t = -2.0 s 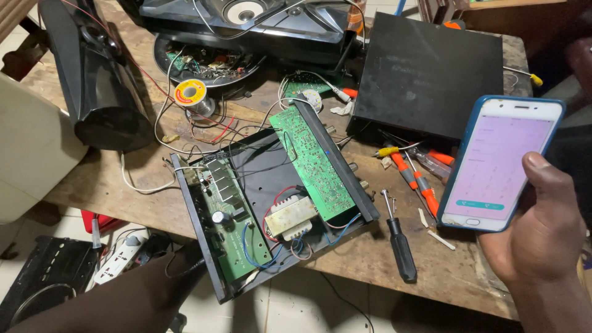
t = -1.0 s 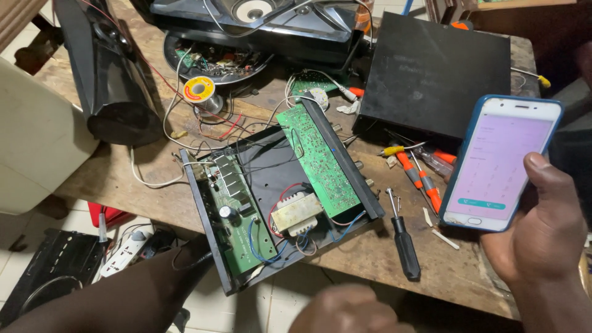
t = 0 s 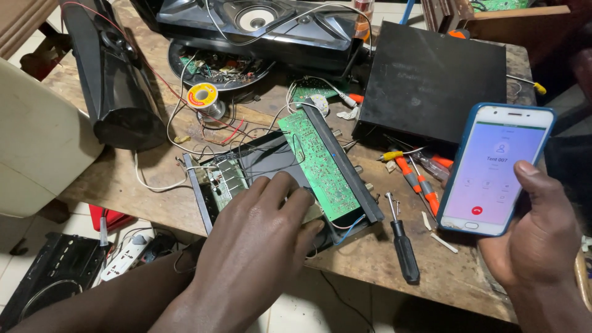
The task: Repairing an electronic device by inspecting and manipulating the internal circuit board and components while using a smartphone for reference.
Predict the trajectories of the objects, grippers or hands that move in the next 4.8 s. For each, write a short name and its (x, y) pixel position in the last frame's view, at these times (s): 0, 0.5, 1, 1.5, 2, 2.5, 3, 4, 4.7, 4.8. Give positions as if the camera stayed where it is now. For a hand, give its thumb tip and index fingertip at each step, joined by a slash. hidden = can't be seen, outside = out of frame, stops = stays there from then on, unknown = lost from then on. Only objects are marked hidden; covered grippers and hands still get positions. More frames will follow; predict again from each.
white smartphone in blue case: (496, 170) (492, 160) (498, 146) (500, 155) (502, 161) (496, 164) stops
left hand: (310, 228)/(302, 209) (307, 226)/(303, 202) (305, 228)/(304, 206) (313, 219)/(304, 209) (326, 211)/(298, 208) (322, 209)/(302, 208) (323, 210)/(304, 209) (326, 211)/(304, 212) stops
right hand: (525, 178)/(517, 140) (516, 204)/(486, 141) (483, 229)/(509, 122) (509, 209)/(497, 133) (513, 197)/(499, 147) (510, 195)/(497, 153) (508, 192)/(494, 148) (505, 195)/(491, 151) (506, 195)/(493, 147) (506, 195)/(495, 145)

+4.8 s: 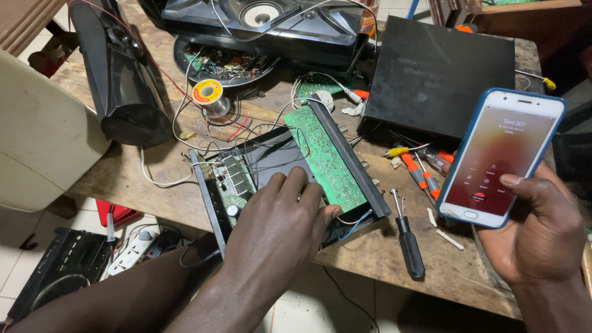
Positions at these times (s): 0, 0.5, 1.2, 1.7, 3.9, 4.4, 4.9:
white smartphone in blue case: (500, 158) (500, 158) (499, 158) (499, 158) (484, 159) (491, 155) (497, 157)
right hand: (513, 189)/(502, 139) (512, 188)/(497, 142) (512, 188)/(501, 141) (513, 189)/(501, 144) (501, 183)/(496, 144) (495, 200)/(484, 149) (510, 194)/(492, 145)

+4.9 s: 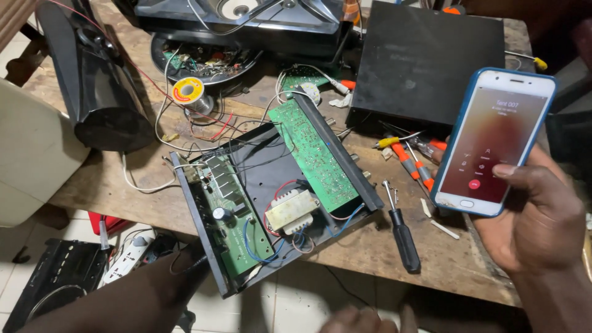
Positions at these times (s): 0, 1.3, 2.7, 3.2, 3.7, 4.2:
white smartphone in blue case: (494, 142) (501, 145) (501, 146) (505, 144) (507, 142) (512, 141)
left hand: outside/(406, 311) (389, 282)/(369, 224) (371, 278)/(375, 230) (379, 283)/(368, 237) (384, 275)/(369, 226) (385, 290)/(362, 233)
right hand: (509, 181)/(488, 130) (515, 183)/(498, 127) (515, 183)/(498, 132) (520, 181)/(501, 136) (523, 180)/(503, 135) (526, 181)/(511, 133)

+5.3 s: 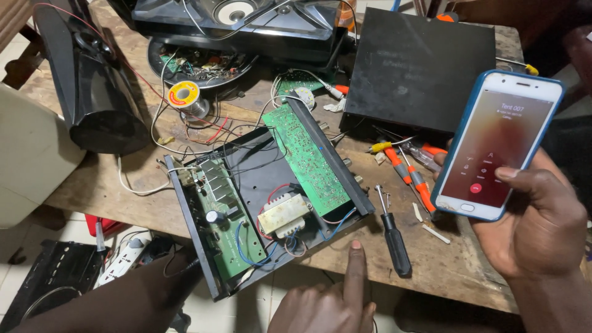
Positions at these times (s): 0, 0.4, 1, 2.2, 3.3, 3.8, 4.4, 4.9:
left hand: (367, 299)/(350, 240) (372, 289)/(367, 269) (363, 272)/(367, 274) (364, 269)/(374, 251) (365, 272)/(370, 263) stops
right hand: (511, 181)/(490, 135) (510, 178)/(489, 126) (530, 158)/(501, 130) (536, 153)/(502, 125) (546, 153)/(509, 132) (549, 153)/(508, 131) (540, 155)/(508, 131) (540, 156)/(505, 123)

